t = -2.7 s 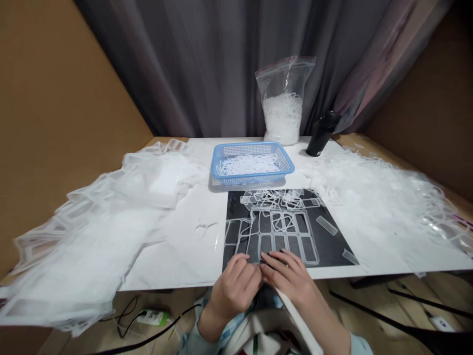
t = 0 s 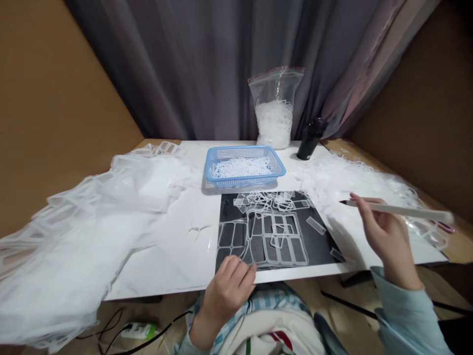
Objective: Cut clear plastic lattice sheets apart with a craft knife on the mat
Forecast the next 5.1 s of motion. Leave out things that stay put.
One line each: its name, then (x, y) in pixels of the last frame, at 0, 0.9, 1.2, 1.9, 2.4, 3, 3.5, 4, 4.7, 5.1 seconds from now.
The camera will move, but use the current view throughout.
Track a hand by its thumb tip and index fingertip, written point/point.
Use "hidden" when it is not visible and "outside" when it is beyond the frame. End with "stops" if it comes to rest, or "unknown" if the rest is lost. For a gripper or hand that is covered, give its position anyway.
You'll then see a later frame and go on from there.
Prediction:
white craft knife: (395, 210) (309, 275) (299, 320) (342, 219) (307, 232) (300, 243) (301, 258) (368, 224) (316, 236) (310, 241)
left hand: (253, 274)/(256, 269) (257, 271)/(266, 266) (257, 272)/(266, 267) (256, 273)/(265, 267) (271, 275)/(273, 246) (270, 274)/(273, 249) (266, 273)/(272, 250) (265, 275)/(272, 248) (270, 274)/(276, 241) (270, 274)/(276, 241)
right hand: (356, 201)/(348, 202) (281, 273)/(270, 269) (277, 285)/(262, 270) (317, 208)/(309, 202) (284, 229)/(276, 230) (280, 242)/(270, 243) (280, 249)/(265, 239) (341, 203)/(335, 192) (294, 235)/(285, 233) (291, 241)/(282, 238)

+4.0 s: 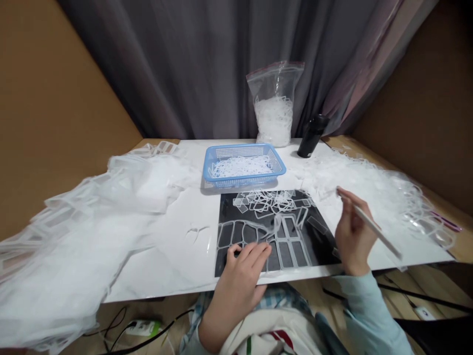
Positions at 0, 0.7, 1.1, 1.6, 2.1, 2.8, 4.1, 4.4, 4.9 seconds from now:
white craft knife: (372, 225) (317, 237) (311, 242) (309, 264) (363, 230) (338, 279) (319, 319) (364, 252) (342, 236)
left hand: (265, 276)/(272, 249) (270, 275)/(276, 242) (270, 275)/(277, 242) (270, 275)/(276, 243) (270, 273)/(276, 244) (278, 278)/(283, 274) (278, 278)/(281, 276) (278, 276)/(283, 273) (278, 272)/(277, 265)
right hand: (343, 202)/(336, 191) (295, 236)/(285, 234) (291, 242)/(282, 238) (298, 243)/(283, 231) (335, 214)/(325, 205) (305, 274)/(294, 269) (296, 280)/(281, 265) (333, 227)/(325, 211) (312, 227)/(302, 223)

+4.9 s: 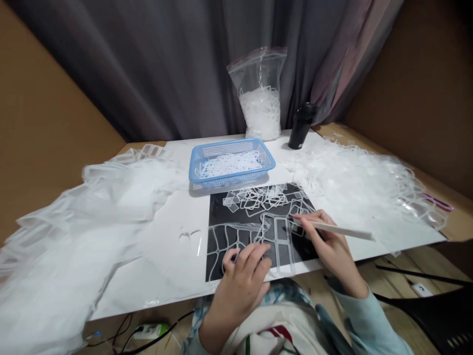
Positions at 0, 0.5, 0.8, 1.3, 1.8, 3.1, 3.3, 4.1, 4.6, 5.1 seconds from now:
white craft knife: (333, 229) (315, 242) (310, 282) (330, 231) (346, 240) (322, 266) (321, 265) (316, 318) (334, 224) (305, 175)
left hand: (271, 271)/(270, 263) (276, 276)/(280, 252) (275, 277)/(279, 254) (269, 274)/(280, 254) (278, 272)/(272, 238) (272, 273)/(275, 262) (273, 273)/(276, 262) (273, 273)/(273, 266) (272, 272)/(277, 262) (268, 281)/(278, 273)
right hand: (303, 222)/(292, 218) (291, 240)/(283, 240) (286, 254)/(274, 244) (308, 213)/(299, 202) (308, 223)/(297, 216) (290, 260)/(279, 262) (290, 259)/(280, 260) (282, 270)/(271, 262) (304, 209)/(296, 201) (294, 179)/(287, 190)

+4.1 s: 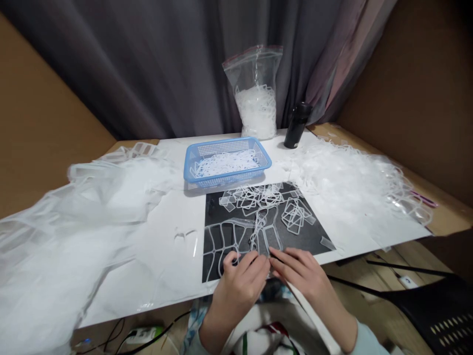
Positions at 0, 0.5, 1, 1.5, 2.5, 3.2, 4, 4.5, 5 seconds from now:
white craft knife: (312, 315) (330, 222) (301, 174) (309, 165) (358, 143) (343, 147) stops
large bunch of white plastic frames: (253, 198) (253, 198) (253, 198) (253, 198) (253, 198) (255, 200) (264, 199) (265, 199) (268, 200)
left hand: (270, 271)/(270, 265) (269, 271)/(274, 260) (265, 279)/(275, 271) (267, 187)/(268, 183) (258, 187)/(257, 183) (247, 196)/(240, 194) (236, 175)/(236, 166) (253, 217)/(246, 214) (262, 214)/(268, 206)
right hand: (278, 268)/(268, 260) (300, 207)/(292, 200) (290, 178)/(283, 189) (298, 167)/(284, 178) (370, 140)/(361, 144) (352, 143)/(347, 146) (349, 142)/(345, 145) stops

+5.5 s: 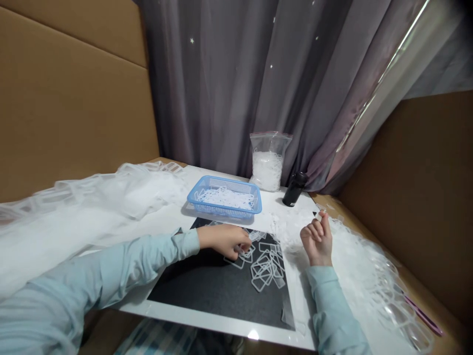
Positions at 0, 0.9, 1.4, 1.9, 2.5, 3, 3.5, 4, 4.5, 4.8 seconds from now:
small bunch of white plastic frames: (267, 268) (267, 268) (267, 268) (267, 268) (267, 268) (263, 270) (258, 270) (254, 275) (239, 283) (239, 198)
left hand: (234, 256)/(241, 255) (232, 227)/(237, 229) (241, 234)/(242, 227) (234, 246)/(245, 239) (240, 264)/(245, 264) (255, 273)/(269, 263) (251, 275)/(270, 259) (248, 277)/(254, 270) (234, 281)/(240, 272) (233, 203)/(235, 200)

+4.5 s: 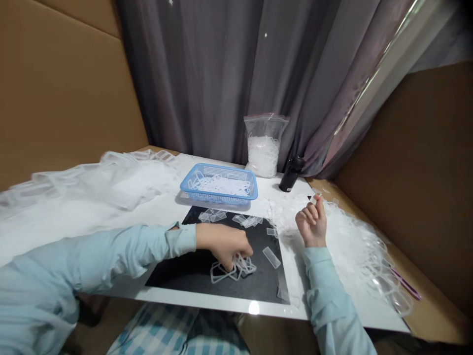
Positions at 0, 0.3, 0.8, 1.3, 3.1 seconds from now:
white craft knife: (313, 200) (313, 200) (313, 200) (313, 200) (327, 198)
small bunch of white plastic frames: (235, 266) (233, 185) hidden hidden hidden
left hand: (230, 264)/(235, 257) (226, 189)/(229, 186) (219, 175)/(216, 169) (197, 218)/(204, 218) unknown
right hand: (320, 194)/(316, 198) (320, 194)/(315, 198) (319, 194)/(314, 199) (319, 194)/(315, 198) (335, 194)/(332, 197)

